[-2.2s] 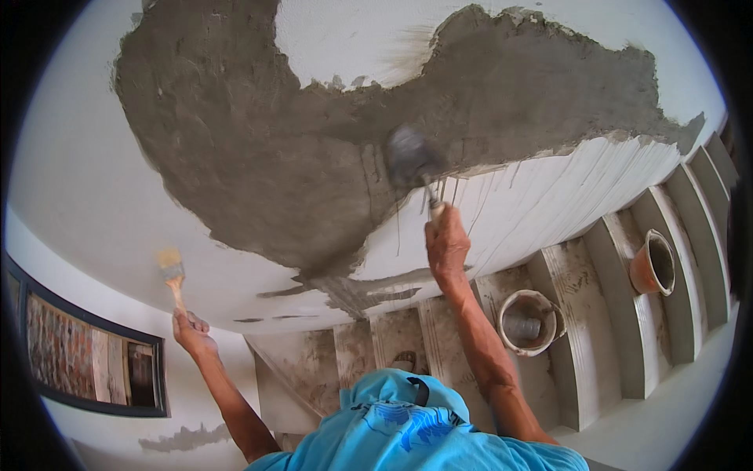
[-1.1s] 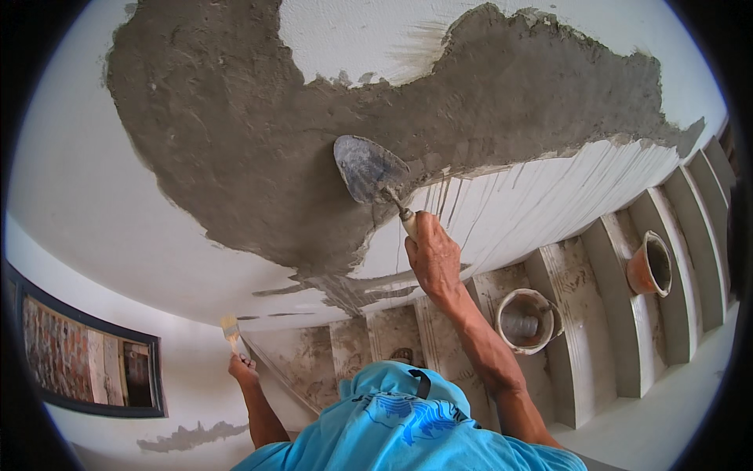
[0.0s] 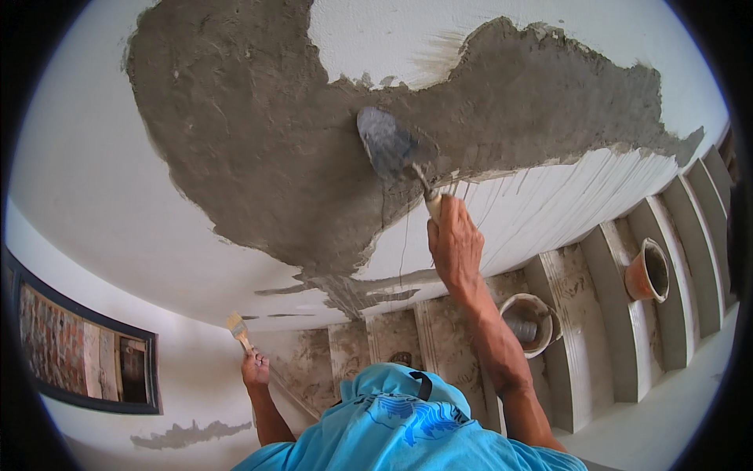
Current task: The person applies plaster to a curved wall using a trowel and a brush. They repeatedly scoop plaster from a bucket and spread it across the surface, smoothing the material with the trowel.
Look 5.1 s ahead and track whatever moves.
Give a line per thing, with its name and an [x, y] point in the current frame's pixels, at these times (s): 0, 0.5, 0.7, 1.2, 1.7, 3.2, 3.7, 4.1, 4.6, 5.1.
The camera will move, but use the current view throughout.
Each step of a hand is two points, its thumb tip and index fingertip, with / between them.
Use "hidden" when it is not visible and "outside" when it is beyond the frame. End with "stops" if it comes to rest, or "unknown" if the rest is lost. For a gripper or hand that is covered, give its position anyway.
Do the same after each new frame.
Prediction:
metal trowel with wooden handle: [391, 148] [400, 148] [434, 188] [441, 243] [436, 243] [470, 143] [463, 136] [447, 142] [446, 137] [469, 118]
wooden paintbrush: [240, 331] [202, 323] [178, 300] [404, 132] [343, 134] [275, 361] [281, 367] [284, 370] [289, 366] [291, 365]
left hand: [249, 350]/[249, 346] [215, 338]/[221, 338] [196, 321]/[201, 318] [359, 158]/[347, 160] [294, 159]/[287, 161] [266, 363]/[264, 368] [271, 369]/[268, 375] [270, 372]/[268, 378] [279, 367]/[277, 373] [282, 366]/[279, 371]
right hand: [437, 221]/[444, 209] [441, 220]/[448, 210] [457, 253]/[464, 239] [449, 301]/[457, 287] [441, 307]/[450, 287] [473, 212]/[487, 204] [458, 212]/[471, 205] [456, 217]/[469, 209] [464, 215]/[477, 211] [479, 204]/[491, 203]

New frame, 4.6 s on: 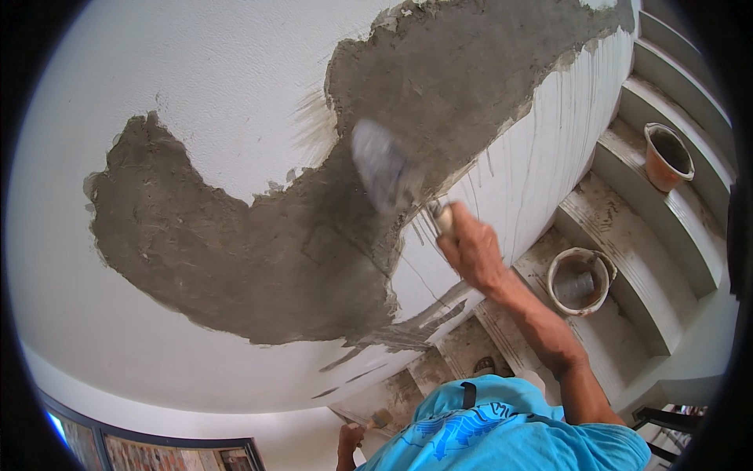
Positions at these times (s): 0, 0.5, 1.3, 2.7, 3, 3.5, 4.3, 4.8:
metal trowel with wooden handle: [386, 172] [391, 144] [423, 68] [385, 77] [428, 79] [526, 100] [519, 233] [457, 91]
wooden paintbrush: [374, 423] [376, 421] [377, 424] [379, 421] [385, 430] [356, 310] [318, 57] [263, 166]
left hand: [365, 427]/[365, 433] [367, 426]/[367, 430] [371, 424]/[370, 429] [372, 423]/[371, 428] [377, 431]/[376, 436] [329, 347]/[328, 341] [267, 99]/[272, 87] [237, 225]/[236, 199]
right hand: [443, 232]/[453, 222] [448, 218]/[457, 211] [468, 144]/[481, 138] [462, 143]/[469, 133] [488, 144]/[495, 132] [537, 182]/[540, 172] [527, 296]/[533, 285] [502, 179]/[507, 157]

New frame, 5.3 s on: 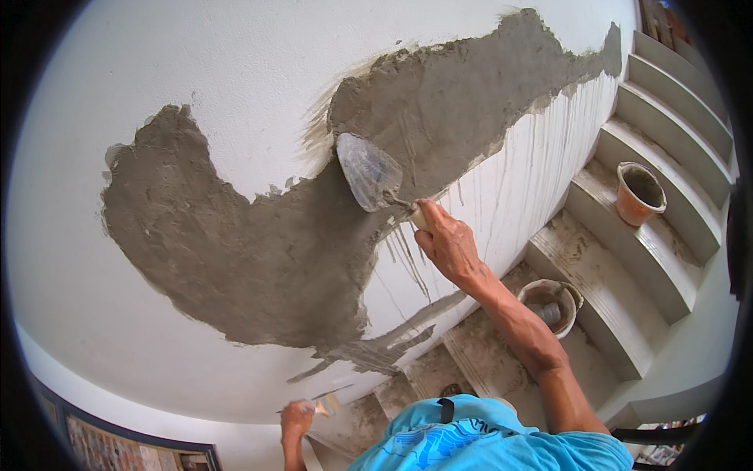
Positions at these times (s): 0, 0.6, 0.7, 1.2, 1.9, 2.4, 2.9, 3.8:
metal trowel with wooden handle: [372, 177] [378, 151] [397, 114] [395, 128] [383, 148] [418, 148] [427, 130] [383, 186]
wooden paintbrush: [321, 406] [334, 445] [338, 439] [341, 437] [343, 442] stops
left hand: [310, 410]/[310, 408] [324, 443]/[323, 447] [330, 436]/[330, 441] [331, 438]/[329, 441] [334, 442]/[335, 443] stops
right hand: [424, 223]/[428, 210] [426, 213]/[432, 197] [442, 186]/[450, 172] [439, 195]/[446, 182] [431, 209]/[435, 195] [450, 209]/[456, 194] [459, 194]/[464, 179] [438, 231]/[442, 215]

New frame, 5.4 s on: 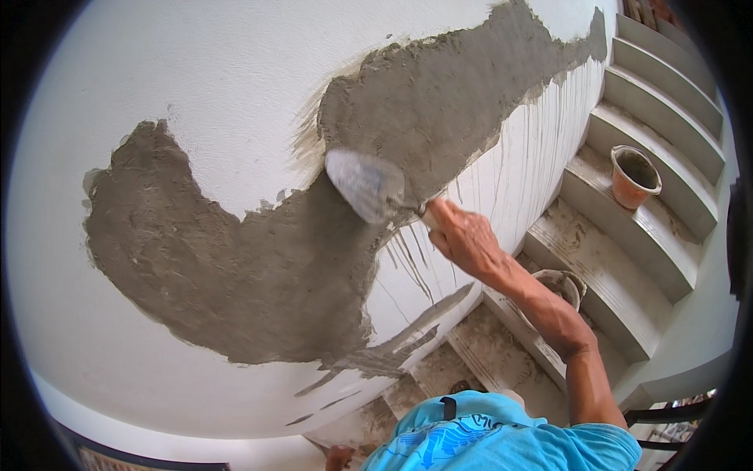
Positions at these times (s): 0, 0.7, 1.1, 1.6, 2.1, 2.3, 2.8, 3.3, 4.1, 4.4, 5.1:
metal trowel with wooden handle: [369, 190] [414, 191] [401, 221] [386, 213] [384, 199] [385, 216] [392, 221] [389, 221] [417, 172] [407, 239] [406, 208]
right hand: [440, 220]/[440, 206] [455, 245]/[458, 228] [447, 254]/[452, 244] [441, 246]/[444, 236] [436, 243]/[438, 231] [439, 254]/[438, 237] [437, 260]/[440, 245] [435, 263]/[437, 250] [445, 232]/[450, 219] [443, 278]/[446, 265] [436, 266]/[441, 253]

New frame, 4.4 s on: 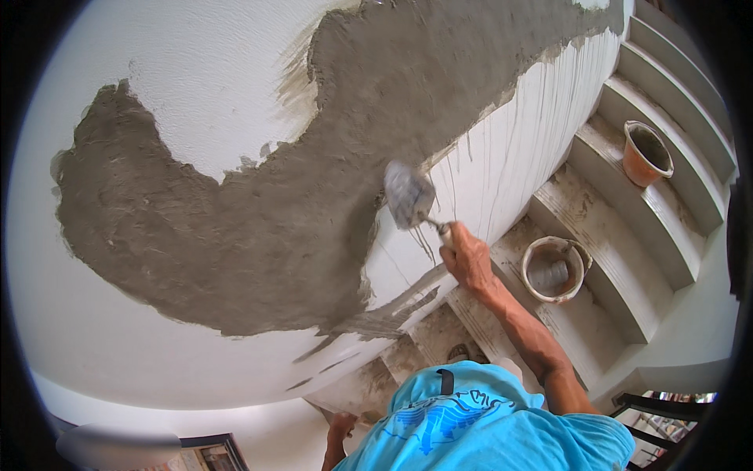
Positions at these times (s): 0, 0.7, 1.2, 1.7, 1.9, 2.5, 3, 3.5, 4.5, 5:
metal trowel with wooden handle: [409, 198] [408, 164] [400, 176] [380, 198] [361, 184] [350, 217] [351, 213] [357, 195] [462, 206] [474, 260]
wooden paintbrush: [364, 418] [362, 416] [362, 412] [365, 412] [365, 411] [370, 413] [370, 411] [369, 410] [357, 306] [393, 102]
left hand: [356, 419]/[358, 420] [353, 420]/[354, 416] [354, 415]/[353, 418] [356, 414]/[355, 419] [358, 415]/[356, 419] [362, 416]/[361, 421] [362, 415]/[360, 418] [363, 412]/[360, 417] [334, 337]/[336, 336] [367, 138]/[362, 136]
right hand: [448, 241]/[452, 228] [441, 228]/[446, 214] [439, 235]/[443, 222] [425, 247]/[429, 233] [414, 237]/[418, 229] [408, 254]/[414, 245] [413, 247]/[416, 241] [418, 234]/[422, 224] [477, 264]/[484, 253] [488, 311]/[494, 303]

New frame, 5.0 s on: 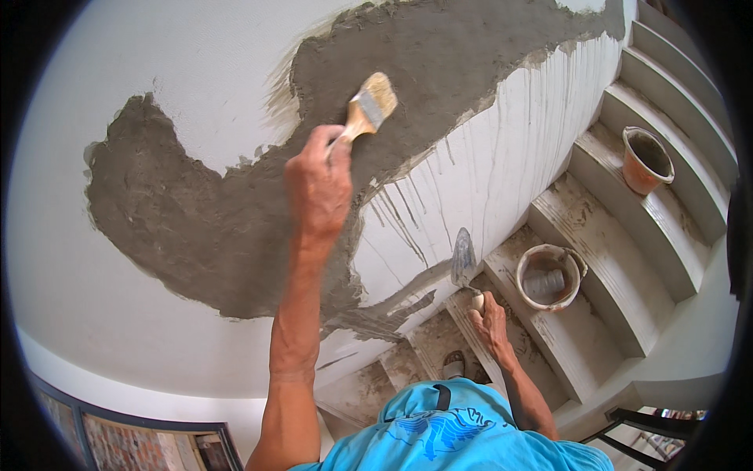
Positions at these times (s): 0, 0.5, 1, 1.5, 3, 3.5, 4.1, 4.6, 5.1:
metal trowel with wooden handle: [464, 261] [459, 263] [468, 281] [457, 261] [372, 233] [348, 243] [339, 224] [342, 215] [333, 214]
wooden paintbrush: [367, 111] [315, 189] [329, 189] [385, 153] [349, 410] [355, 411] [359, 413] stops
left hand: [344, 141]/[343, 139] [285, 229]/[287, 221] [313, 215]/[315, 207] [359, 183]/[359, 177] [341, 413]/[342, 415] [347, 414]/[347, 417] [351, 415]/[351, 420] stops
right hand: [475, 311]/[482, 305] [472, 314]/[480, 306] [476, 329]/[485, 321] [467, 313]/[474, 302] [413, 265]/[416, 253] [402, 263]/[403, 254] [393, 257]/[393, 247] [402, 244]/[404, 232] [393, 246]/[395, 236]

